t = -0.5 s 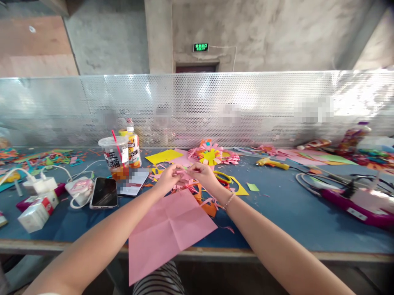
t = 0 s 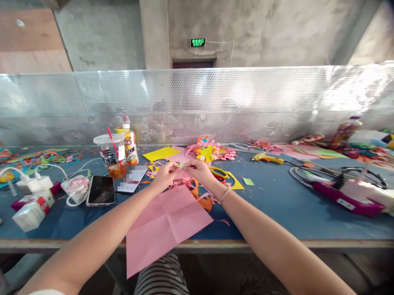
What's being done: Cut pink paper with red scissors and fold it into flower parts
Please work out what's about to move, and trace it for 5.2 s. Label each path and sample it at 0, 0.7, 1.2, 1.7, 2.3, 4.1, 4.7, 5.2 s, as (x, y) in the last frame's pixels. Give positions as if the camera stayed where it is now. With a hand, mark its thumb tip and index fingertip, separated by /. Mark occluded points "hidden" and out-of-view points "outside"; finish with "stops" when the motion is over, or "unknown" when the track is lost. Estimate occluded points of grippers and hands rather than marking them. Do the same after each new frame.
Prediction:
small pink paper piece: (182, 170) (181, 168) (182, 167) (178, 168) (177, 167) (172, 166) stops
red and yellow scissors: (218, 174) (218, 174) (218, 174) (218, 174) (218, 174) (197, 171) stops
left hand: (181, 169)/(180, 170) (178, 166)/(177, 168) (174, 167)/(177, 164) (176, 163)/(173, 164) (175, 169)/(169, 159) (174, 162)/(176, 163) stops
right hand: (183, 168)/(184, 170) (187, 165)/(185, 165) (191, 165)/(185, 161) (185, 168)/(180, 163) (190, 169)/(183, 164) (189, 169)/(192, 167) (187, 174)/(192, 177) (189, 174)/(195, 178)

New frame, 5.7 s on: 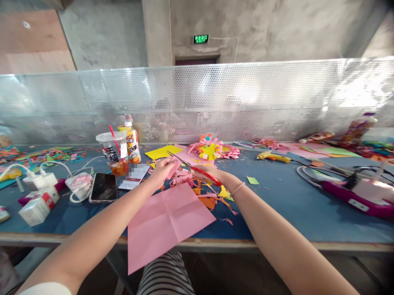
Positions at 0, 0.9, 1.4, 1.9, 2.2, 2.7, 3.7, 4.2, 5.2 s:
small pink paper piece: (173, 168) (173, 168) (173, 164) (179, 166) (184, 165) (183, 166) (164, 167) (170, 164) (172, 162)
red and yellow scissors: (196, 170) (197, 167) (207, 170) (217, 174) (217, 174) (217, 174) (217, 174) hidden hidden
left hand: (178, 161)/(178, 163) (177, 160)/(179, 163) (174, 157)/(179, 158) (186, 170)/(184, 157) (182, 165)/(187, 160) (184, 171)/(182, 162) (164, 163)/(162, 165) (170, 159)/(170, 160) (177, 162)/(174, 157)
right hand: (190, 173)/(193, 177) (190, 169)/(197, 173) (195, 167)/(196, 164) (183, 167)/(185, 172) (190, 168)/(188, 168) (186, 166)/(187, 167) (190, 167)/(187, 168) unknown

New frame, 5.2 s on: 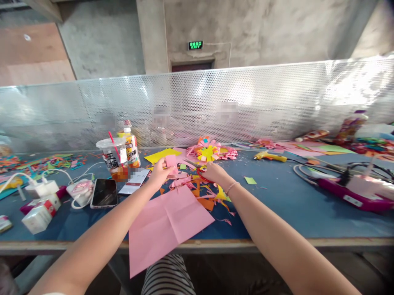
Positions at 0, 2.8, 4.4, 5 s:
red and yellow scissors: hidden (180, 171) (185, 169) (195, 174)
left hand: (176, 165)/(172, 160) (166, 158)/(168, 162) (170, 163)/(170, 165) (178, 166)/(176, 165)

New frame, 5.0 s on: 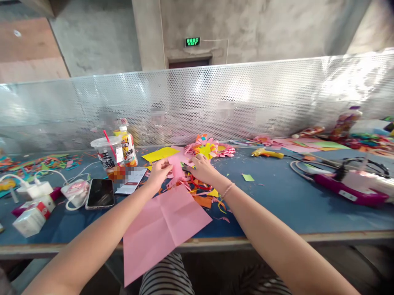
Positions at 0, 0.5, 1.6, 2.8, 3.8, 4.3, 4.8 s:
red and yellow scissors: (193, 172) (213, 174) stops
left hand: (176, 165)/(174, 164) (178, 167)/(177, 165) (178, 170)/(179, 163) (176, 165)/(176, 159) (176, 166)/(176, 158) (177, 167)/(176, 158) (177, 166)/(171, 156)
right hand: (189, 168)/(189, 166) (182, 170)/(189, 174) (183, 169)/(184, 168) (190, 167)/(179, 163) (185, 170)/(180, 165) (184, 170)/(182, 167) (187, 167)/(181, 159)

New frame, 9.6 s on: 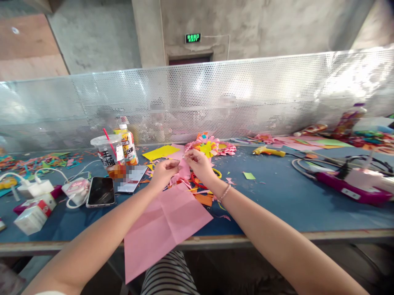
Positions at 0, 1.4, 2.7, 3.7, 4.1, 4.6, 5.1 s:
small pink paper piece: (183, 167) (177, 162) (178, 166) (183, 170) (184, 171) (185, 171) (181, 169)
right hand: (186, 158)/(185, 158) (183, 163)/(178, 164) (181, 165)/(179, 165) (183, 161)/(183, 162) (183, 160)/(184, 163) (183, 160)/(185, 163) (182, 164)/(182, 165)

